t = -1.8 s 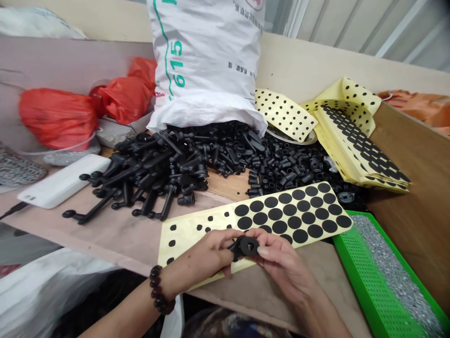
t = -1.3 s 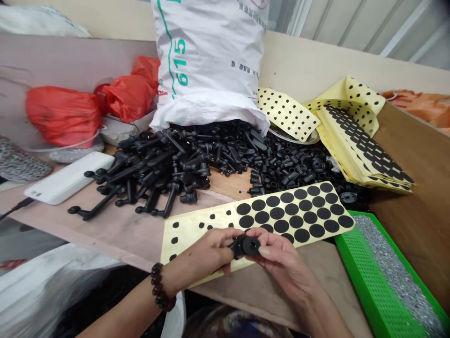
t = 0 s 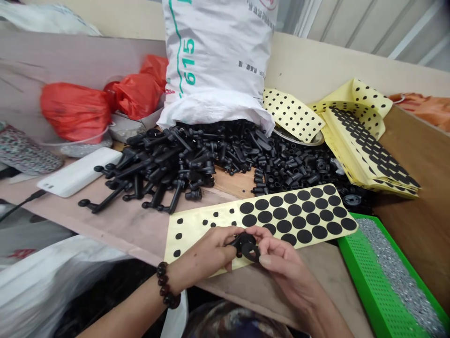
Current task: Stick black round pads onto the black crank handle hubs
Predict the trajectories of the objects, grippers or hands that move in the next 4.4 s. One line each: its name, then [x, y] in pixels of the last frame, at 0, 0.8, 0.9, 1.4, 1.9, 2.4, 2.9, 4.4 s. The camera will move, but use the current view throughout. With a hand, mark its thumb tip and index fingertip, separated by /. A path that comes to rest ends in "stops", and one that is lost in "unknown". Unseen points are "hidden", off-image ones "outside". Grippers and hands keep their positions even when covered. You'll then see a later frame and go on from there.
left hand: [235, 254]/[255, 235] [231, 258]/[253, 238] [231, 258]/[253, 238] [234, 257]/[251, 238] [240, 249]/[249, 236] [241, 251]/[250, 235] [243, 241]/[251, 235] [248, 246]/[252, 249]
right hand: [263, 259]/[265, 261] [261, 253]/[265, 255] [262, 253]/[265, 256] [258, 247]/[262, 253] [265, 258]/[268, 267] [265, 250]/[265, 257] [267, 254]/[267, 264] [257, 249]/[257, 260]

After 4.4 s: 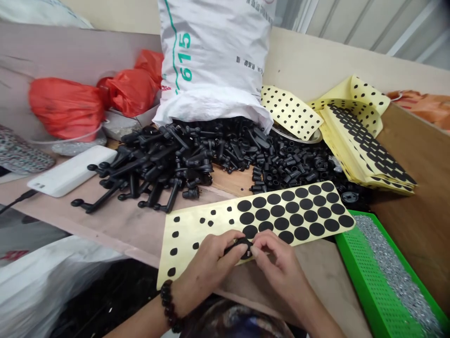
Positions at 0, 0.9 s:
left hand: [246, 245]/[250, 247] [147, 319]/[167, 297]
right hand: [255, 247]/[255, 259] [258, 239]/[254, 233]

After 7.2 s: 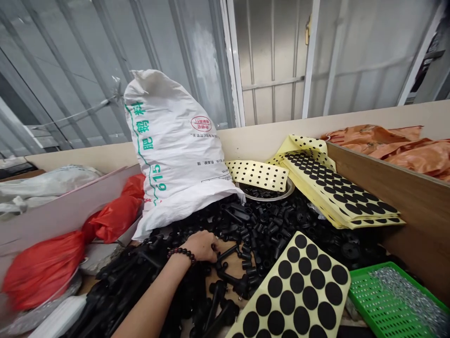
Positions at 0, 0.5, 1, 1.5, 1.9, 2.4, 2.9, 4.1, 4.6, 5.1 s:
black crank handle: hidden [226, 281] outside outside outside outside outside outside outside outside
black round pad: hidden hidden outside [279, 337] outside outside outside outside stops
left hand: [219, 253]/[218, 249] [211, 286]/[228, 279] outside outside outside outside outside outside outside outside

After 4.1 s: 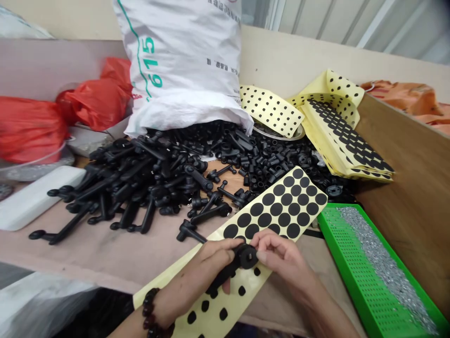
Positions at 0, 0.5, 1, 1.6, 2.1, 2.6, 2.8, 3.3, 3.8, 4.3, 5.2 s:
yellow sheet of black round pads: [240, 251] [240, 251] [240, 251] [240, 251] [240, 251] [240, 251] [240, 251] [223, 254] [218, 259] [219, 260] [227, 257]
black crank handle: [229, 269] [228, 271] [230, 267] [224, 266] [197, 291] hidden hidden hidden hidden hidden hidden
black round pad: [248, 256] [247, 257] [246, 256] [237, 259] [206, 288] hidden hidden hidden hidden hidden hidden
black crank handle: [195, 236] [195, 236] [195, 236] [195, 236] [195, 236] [195, 236] [197, 238] [176, 245] [174, 248] [173, 254] [182, 279]
black round pad: hidden hidden hidden hidden [238, 244] [238, 244] [238, 244] [237, 247] [233, 256] stops
left hand: [234, 250]/[248, 244] [234, 252]/[250, 252] [245, 253]/[247, 247] [237, 256]/[240, 251] [201, 298]/[208, 280] [179, 265]/[187, 249] [196, 243]/[200, 237] [185, 243]/[187, 248] [182, 245]/[186, 247] [182, 251]/[183, 255] [191, 270]/[198, 246]
right hand: [256, 254]/[264, 261] [256, 255]/[263, 259] [254, 255]/[260, 262] [257, 249]/[248, 260] [213, 288]/[203, 288] [253, 243]/[245, 245] [253, 243]/[245, 245] [247, 241]/[243, 251] [244, 251]/[238, 263] [243, 256]/[238, 266] [247, 277]/[241, 285]

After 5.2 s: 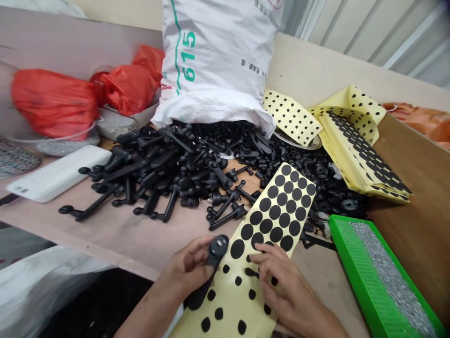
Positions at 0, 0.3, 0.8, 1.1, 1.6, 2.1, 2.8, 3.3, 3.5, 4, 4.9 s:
black crank handle: [207, 271] [226, 270] [233, 267] [232, 268] [231, 268] [230, 268] [228, 270] [226, 272] [226, 274] [223, 281] [222, 282]
black round pad: [252, 258] [264, 261] [250, 262] [250, 263] [250, 263] [247, 263] [245, 265] [243, 265] [242, 266] [240, 267] [236, 270]
left hand: [217, 264]/[220, 241] [239, 272]/[241, 252] [241, 272]/[246, 252] [241, 274]/[246, 251] [240, 274]/[248, 252] [236, 277]/[250, 252] [233, 275]/[246, 252] [232, 278]/[248, 253] [232, 274]/[247, 254] [232, 260]/[243, 256] [232, 260]/[239, 260]
right hand: [267, 278]/[263, 285] [277, 264]/[282, 269] [268, 267]/[270, 270] [266, 271]/[269, 271] [266, 275]/[269, 274] [262, 273]/[266, 272] [259, 271]/[263, 271] [256, 273]/[260, 272] [254, 273]/[258, 272] [252, 273]/[256, 272] [247, 272]/[253, 276]

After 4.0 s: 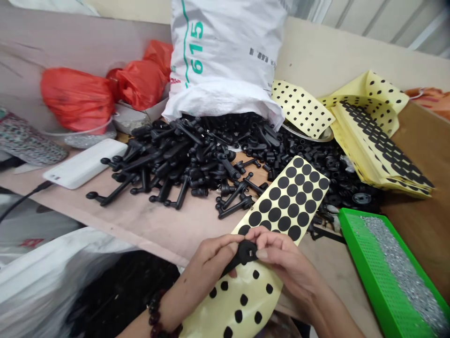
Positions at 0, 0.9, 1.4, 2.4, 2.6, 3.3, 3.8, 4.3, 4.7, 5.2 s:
black crank handle: [232, 263] [231, 263] [231, 263] [233, 258] [237, 255] [237, 254] [252, 248] [257, 247] [247, 231] [247, 232]
black round pad: [247, 252] [244, 254] [243, 255] [246, 253] [246, 250] [238, 232] [238, 238] [249, 262] [252, 255] [251, 256]
left hand: [240, 244]/[251, 242] [241, 244]/[247, 245] [240, 247]/[245, 246] [242, 252]/[245, 243] [244, 250]/[246, 240] [238, 228]/[236, 221] [236, 232]/[229, 210] [252, 237]/[260, 230] [254, 235]/[258, 221] [253, 239]/[257, 225]
right hand: [259, 256]/[263, 256] [254, 255]/[261, 259] [252, 258]/[260, 263] [257, 254]/[264, 262] [257, 253]/[264, 258] [239, 266]/[242, 257] [251, 259]/[244, 249] [282, 239]/[264, 225] [266, 254]/[259, 251] [264, 256]/[257, 258]

